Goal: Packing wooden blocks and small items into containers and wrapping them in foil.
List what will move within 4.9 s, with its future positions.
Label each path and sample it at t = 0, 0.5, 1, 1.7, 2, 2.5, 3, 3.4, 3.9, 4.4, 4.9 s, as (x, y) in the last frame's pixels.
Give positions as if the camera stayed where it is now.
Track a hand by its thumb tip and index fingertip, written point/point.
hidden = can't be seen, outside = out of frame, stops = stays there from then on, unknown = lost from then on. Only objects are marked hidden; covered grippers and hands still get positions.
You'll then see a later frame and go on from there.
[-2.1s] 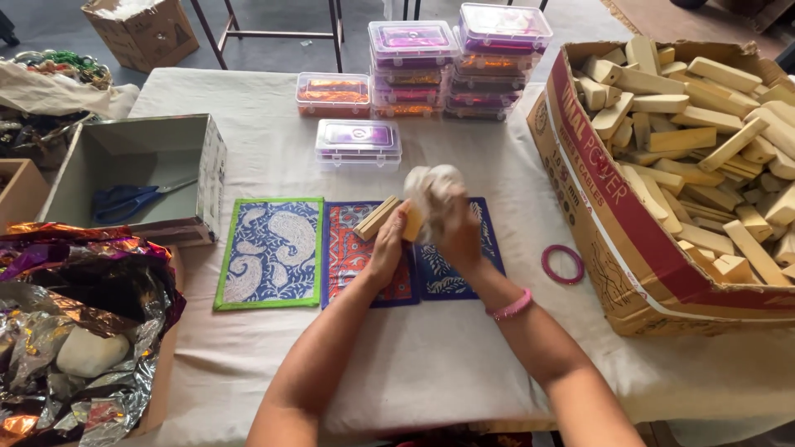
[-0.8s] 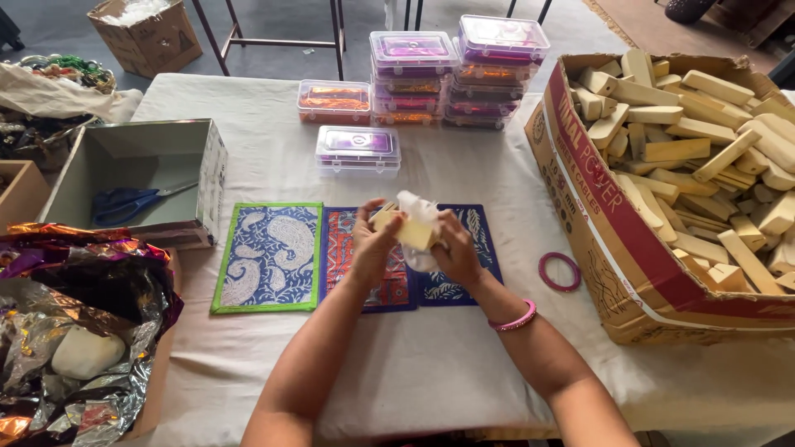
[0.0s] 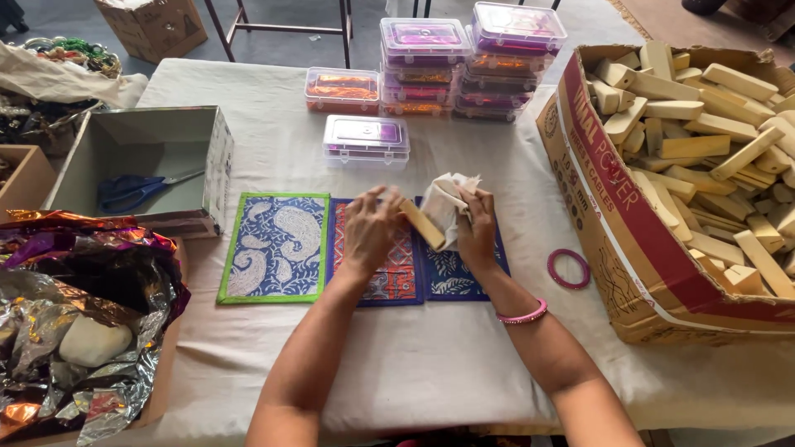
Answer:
pair of wooden blocks: (421, 223) (399, 204) (415, 230) (383, 214) (409, 219) (390, 198) (391, 194) (397, 198) (404, 203) (414, 220) (410, 229)
white wiping cloth: (447, 205) (436, 207) (437, 196) (425, 206) (440, 200) (393, 230) (393, 222) (395, 213) (431, 227) (433, 222) (415, 215)
left hand: (404, 213)/(393, 185) (411, 214)/(400, 192) (413, 215)/(419, 195) (375, 206)/(387, 189) (391, 208)/(398, 198) (398, 212)/(399, 195) (397, 210)/(406, 201) (401, 213)/(415, 196) (401, 209)/(398, 190) (408, 210)/(415, 191) (403, 210)/(425, 200)
right hand: (458, 210)/(455, 187) (443, 231)/(448, 211) (437, 217)/(442, 196) (419, 234)/(431, 206) (424, 214)/(435, 207) (408, 254)/(403, 240) (390, 259)/(396, 213) (398, 242)/(396, 216) (414, 226)/(421, 207) (424, 225)/(433, 201) (422, 232)/(417, 211)

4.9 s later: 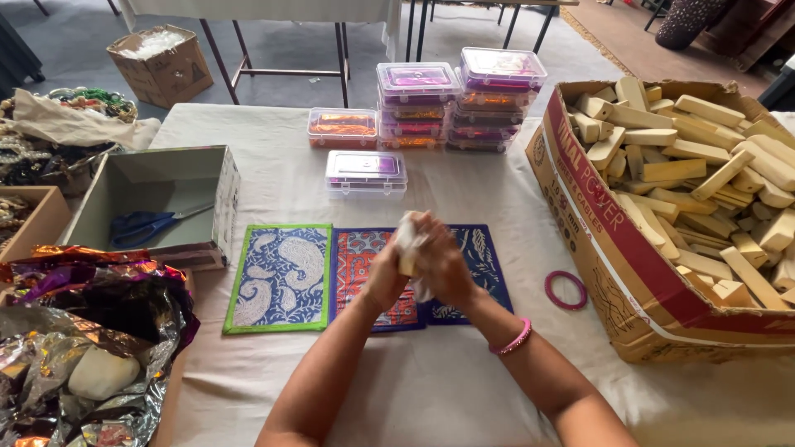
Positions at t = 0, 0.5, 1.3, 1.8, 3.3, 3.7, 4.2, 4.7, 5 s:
pair of wooden blocks: (407, 255) (422, 241) (393, 225) (416, 272) hidden (407, 225) (405, 229) (402, 233) (400, 238)
white wiping cloth: (411, 241) (449, 236) (390, 254) (424, 227) (428, 227) (406, 246) (420, 244) (421, 260) (433, 240)
left hand: (400, 237)/(421, 227) (427, 254)/(409, 216) (382, 227)/(412, 224) (408, 238)/(422, 220) (414, 247)/(428, 232) (406, 239)/(418, 235) (417, 250)/(432, 240) (400, 241)/(388, 218) (394, 235)/(385, 219)
right hand: (419, 257)/(413, 237) (461, 223)/(455, 212) (390, 282)/(390, 244) (420, 236)/(434, 205) (423, 240)/(426, 227) (412, 267)/(417, 243) (413, 262)/(420, 231) (413, 263)/(423, 237) (425, 252)/(426, 240)

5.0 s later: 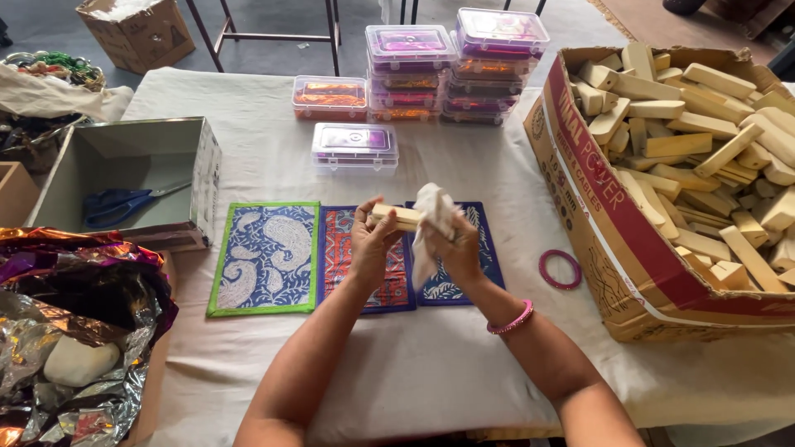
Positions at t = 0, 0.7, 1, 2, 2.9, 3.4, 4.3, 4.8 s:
pair of wooden blocks: (397, 217) hidden hidden hidden hidden (439, 224) (421, 242) (413, 207)
white wiping cloth: (432, 220) (423, 203) (428, 203) (450, 214) (438, 222) (451, 233) (439, 207) (432, 232)
left hand: (392, 214)/(382, 197) (413, 228)/(429, 215) (416, 228)/(431, 212) (436, 243)/(446, 221) (436, 254)/(443, 217) (441, 243)/(432, 208) (415, 226)/(433, 210) (410, 220)/(407, 199)
right hand: (424, 232)/(424, 220) (416, 239)/(419, 215) (418, 241)/(418, 224) (432, 236)/(428, 225) (446, 229)/(451, 213) (456, 218)/(454, 205) (422, 236)/(433, 209) (419, 235)/(421, 216)

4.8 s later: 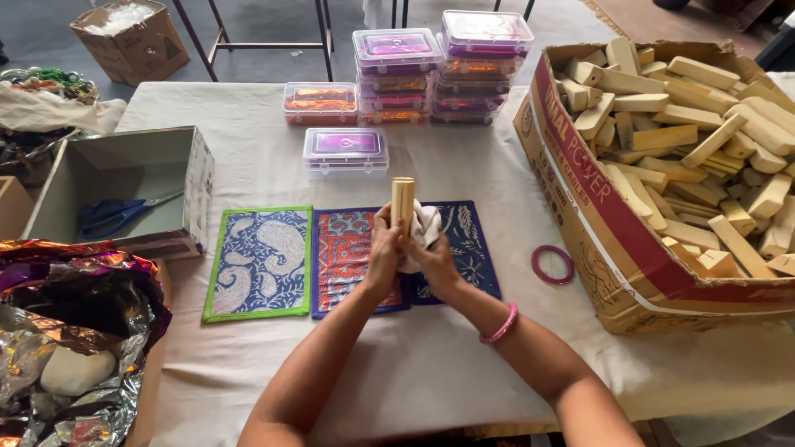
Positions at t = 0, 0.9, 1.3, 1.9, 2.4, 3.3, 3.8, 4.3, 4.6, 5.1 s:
pair of wooden blocks: (402, 209) (430, 228) (410, 238) (408, 244) (413, 238) (414, 239) (435, 268) (401, 230) (369, 211) (410, 236)
white wiping cloth: (422, 233) (464, 181) (506, 194) stops
copper and silver foil sheet: hidden hidden hidden hidden hidden outside (345, 228) (454, 200) (400, 237) (410, 260)
left hand: (399, 222)/(396, 201) (427, 229)/(427, 207) (411, 251)/(403, 220) (394, 260)/(395, 240) (397, 253)/(401, 235) (409, 266)/(406, 228) (415, 281)/(430, 267) (400, 260)/(387, 228) (368, 236)/(348, 209) (398, 250)/(391, 221)
right hand: (408, 236)/(410, 218) (450, 208)/(467, 182) (418, 247)/(413, 226) (417, 255)/(419, 241) (292, 307)/(277, 282) (76, 236)/(50, 235) (400, 207)/(387, 200) (424, 216)/(417, 181) (407, 227)/(398, 218) (409, 237)/(411, 196)

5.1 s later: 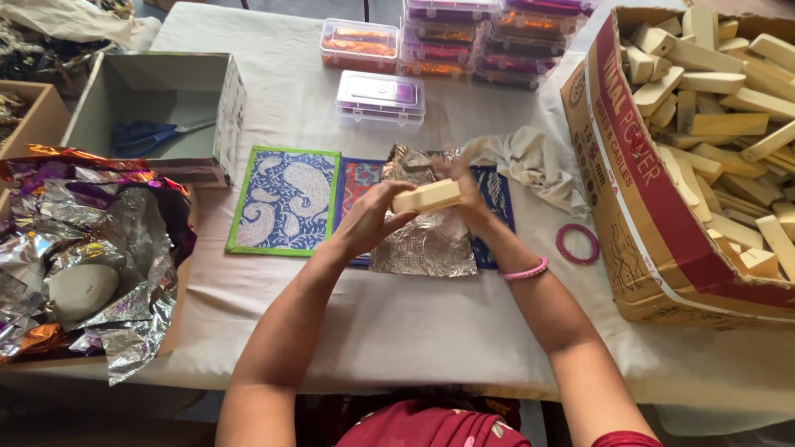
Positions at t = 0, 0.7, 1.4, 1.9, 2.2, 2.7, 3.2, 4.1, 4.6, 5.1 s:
pair of wooden blocks: (426, 197) (427, 215) hidden hidden hidden hidden hidden hidden hidden hidden
copper and silver foil sheet: (424, 223) (420, 201) (425, 182) (430, 179) (427, 176) (426, 176) (422, 179) (419, 188) (421, 189) (425, 194)
left hand: (413, 210)/(409, 180) (409, 236)/(413, 214) (417, 213)/(423, 203) (412, 200)/(407, 200) (406, 186)/(409, 182) (417, 203)/(413, 194) (421, 225)/(428, 205) (423, 204)/(416, 194) (420, 204)/(421, 193) (425, 211)/(419, 197)
right hand: (425, 199)/(432, 157) (442, 275)/(431, 252) (446, 203)/(445, 198) (425, 229)/(411, 216) (422, 214)/(417, 195) (425, 227)/(416, 193) (431, 223)/(427, 166) (438, 214)/(433, 197) (433, 215)/(428, 194) (440, 187)/(448, 173)

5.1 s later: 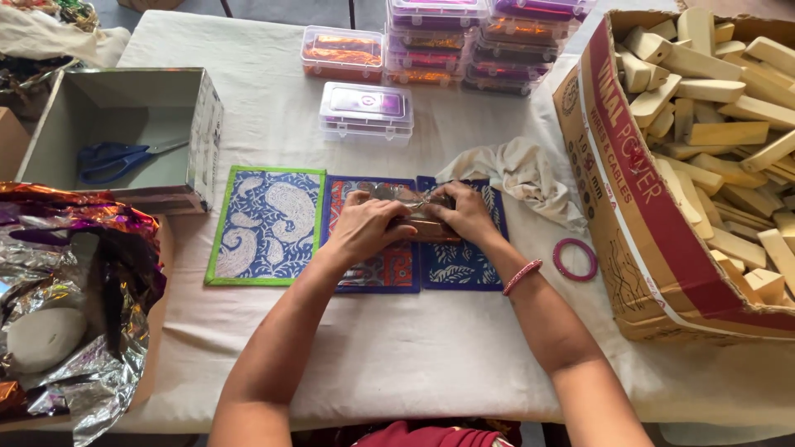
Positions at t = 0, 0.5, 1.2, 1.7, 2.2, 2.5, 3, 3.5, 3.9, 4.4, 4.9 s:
copper and silver foil sheet: (414, 211) (415, 215) (405, 210) (406, 216) (399, 216) (399, 215) (407, 215) (406, 212) (412, 211) (404, 209) (376, 144)
left hand: (414, 232)/(407, 216) (411, 233)/(401, 222) (396, 223)/(393, 193) (395, 219)/(393, 212) (390, 220)/(391, 213) (383, 216)/(385, 209) (396, 223)/(401, 206) (401, 219)/(395, 209) (395, 218)/(399, 208) (322, 139)/(324, 127) (336, 150)/(332, 100)
right hand: (430, 202)/(437, 186) (426, 219)/(429, 207) (421, 221)/(419, 198) (424, 223)/(422, 214) (419, 229)/(409, 207) (425, 223)/(414, 208) (424, 224)/(414, 211) (432, 221)/(418, 206) (428, 221)/(424, 209) (441, 215)/(431, 206) (409, 159)/(404, 147)

